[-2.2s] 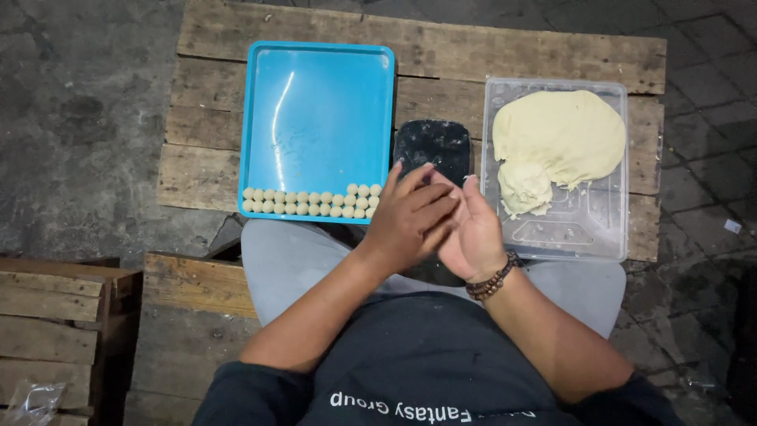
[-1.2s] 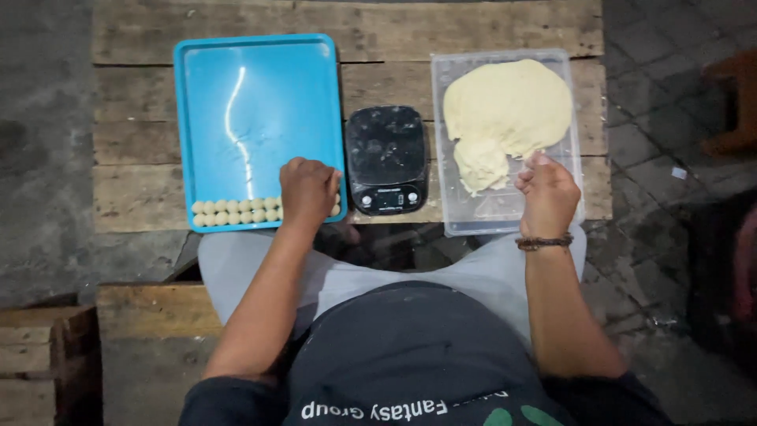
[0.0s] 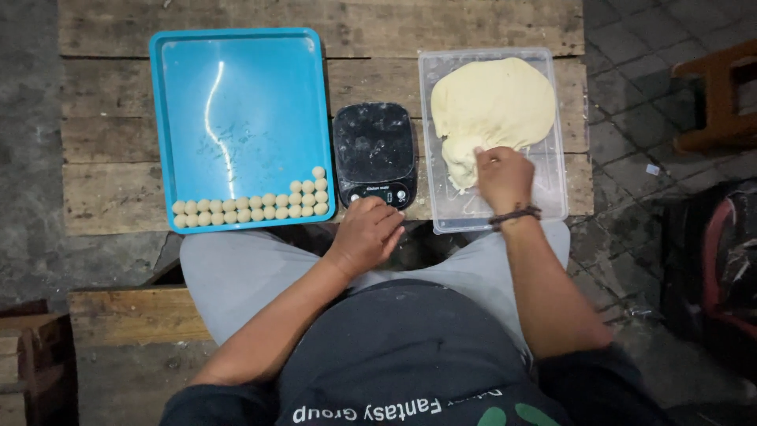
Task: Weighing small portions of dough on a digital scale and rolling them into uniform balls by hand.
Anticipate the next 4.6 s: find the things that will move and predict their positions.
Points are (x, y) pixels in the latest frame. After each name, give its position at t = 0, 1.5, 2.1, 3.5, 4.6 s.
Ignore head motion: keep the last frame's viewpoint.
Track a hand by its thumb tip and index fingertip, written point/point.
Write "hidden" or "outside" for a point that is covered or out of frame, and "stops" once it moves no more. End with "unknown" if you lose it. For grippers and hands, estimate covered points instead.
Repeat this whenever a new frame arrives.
small dough ball: hidden hidden (457, 136) (372, 156) (369, 156)
left hand: (403, 229)/(403, 218) (403, 233)/(401, 225) (402, 235)/(401, 225) (381, 218)/(382, 208) (363, 210)/(366, 199)
right hand: (478, 151)/(482, 158) (465, 164)/(468, 155) (450, 145)/(447, 132) (430, 149)/(438, 141) (371, 159)/(378, 148)

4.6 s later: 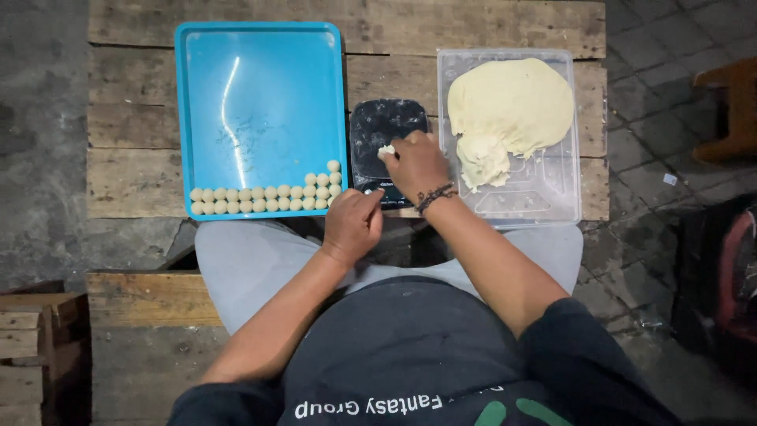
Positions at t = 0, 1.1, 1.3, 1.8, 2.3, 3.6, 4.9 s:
small dough ball: (386, 151) (384, 152) (384, 168) (401, 204) (394, 207) hidden hidden
left hand: (377, 205)/(380, 194) (376, 182)/(373, 167) (386, 185)/(383, 162) (406, 210)/(404, 202) (401, 214)/(399, 205) (471, 253)/(471, 144) (476, 252)/(478, 149)
right hand: (387, 154)/(394, 144) (389, 158)/(389, 152) (386, 169)/(383, 164) (410, 201)/(412, 190) (479, 161)/(480, 156) (454, 233)/(431, 139) (481, 200)/(438, 184)

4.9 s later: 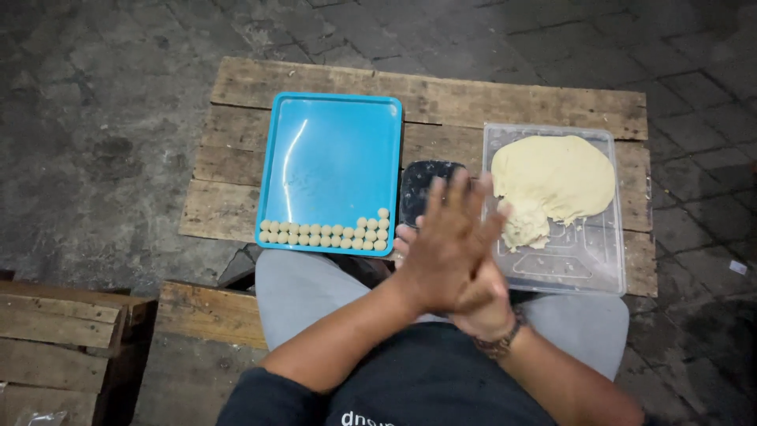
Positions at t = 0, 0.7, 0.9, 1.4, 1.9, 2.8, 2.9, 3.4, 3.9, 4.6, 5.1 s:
left hand: (508, 297)/(513, 207) (504, 290)/(505, 197) (517, 316)/(529, 223) (518, 316)/(526, 228) (495, 276)/(493, 190) (497, 283)/(500, 197) (507, 291)/(510, 206) (497, 279)/(497, 196) (488, 265)/(475, 187) (381, 207)/(377, 192) (374, 213)/(371, 206)
right hand: (517, 255)/(477, 236) (528, 227)/(449, 205) (534, 209)/(451, 177) (547, 204)/(467, 175) (493, 223)/(425, 196) (527, 180)/(456, 159) (531, 190)/(458, 174) (507, 215)/(447, 187) (454, 229)/(428, 209) (484, 210)/(453, 203) (494, 219)/(466, 215)

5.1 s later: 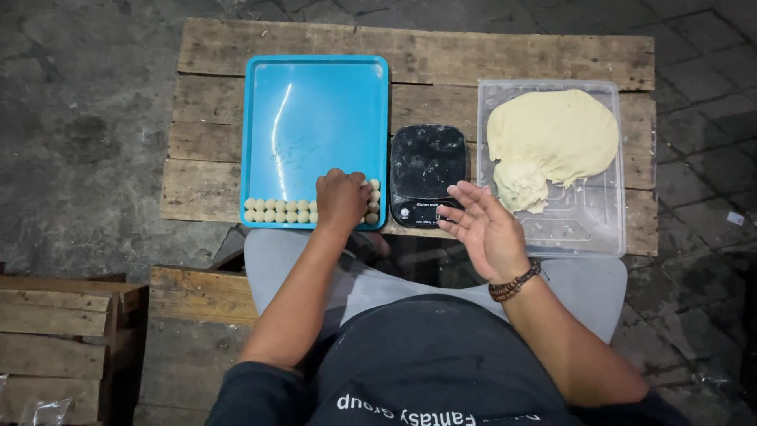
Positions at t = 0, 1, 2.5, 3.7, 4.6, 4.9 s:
left hand: (364, 185)/(361, 178) (423, 225)/(426, 213) (433, 246)/(437, 237) (431, 251)/(435, 243) (428, 254)/(430, 246) (427, 255)/(428, 247)
right hand: (490, 187)/(460, 184) (503, 191)/(513, 178) (512, 195)/(518, 173) (515, 202)/(516, 190) (447, 182)/(430, 172) (437, 176)/(438, 166)

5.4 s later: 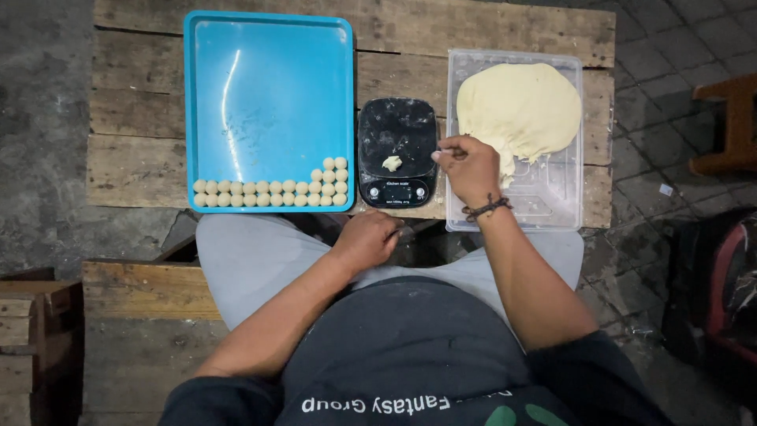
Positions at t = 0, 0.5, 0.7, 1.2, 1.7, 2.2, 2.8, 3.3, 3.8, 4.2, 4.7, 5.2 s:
left hand: (399, 236)/(401, 228) (398, 239)/(395, 233) (397, 239)/(392, 235) (395, 231)/(388, 228) (372, 152)/(383, 139) (452, 195)/(457, 153) (485, 296)/(503, 189) (467, 226)/(449, 135) (482, 272)/(491, 172) (457, 227)/(455, 130) (490, 293)/(513, 200) (466, 236)/(469, 128)
right hand: (439, 157)/(439, 143) (455, 164)/(451, 151) (431, 164)/(433, 152) (391, 168)/(389, 157) (371, 196)/(371, 197) (424, 158)/(403, 122) (491, 162)/(428, 112) (489, 181)/(411, 156) (490, 166)/(406, 137) (454, 178)/(375, 159) (498, 155)/(425, 112) (503, 153)/(417, 118)

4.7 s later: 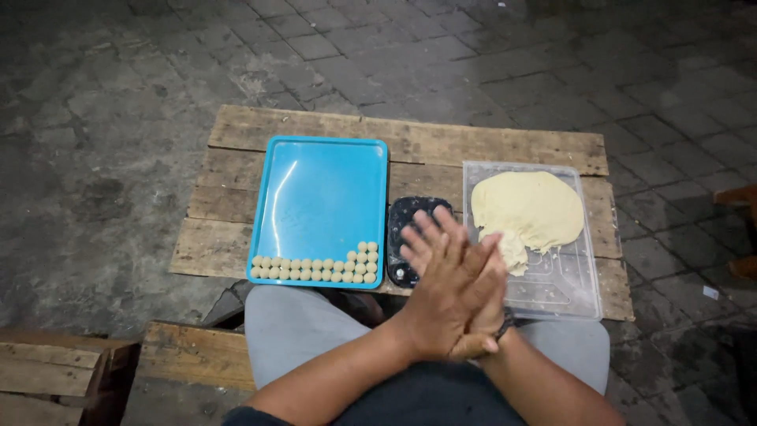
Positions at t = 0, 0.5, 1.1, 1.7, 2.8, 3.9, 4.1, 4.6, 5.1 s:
small dough ball: hidden hidden hidden hidden (436, 265) hidden hidden (351, 248) (351, 248)
left hand: (492, 351)/(505, 271) (470, 300)/(467, 216) (471, 282)/(463, 216) (481, 306)/(478, 229) (429, 258)/(437, 245) (354, 251)/(348, 249) (352, 250)/(347, 249) (407, 275)/(406, 265) (427, 305)/(428, 298)
right hand: (497, 239)/(439, 206) (499, 237)/(432, 210) (479, 243)/(412, 224) (484, 232)/(425, 217) (461, 240)/(424, 234) (541, 245)/(515, 241) (566, 247)/(558, 243) (528, 247)/(527, 250) (518, 258)/(516, 250)

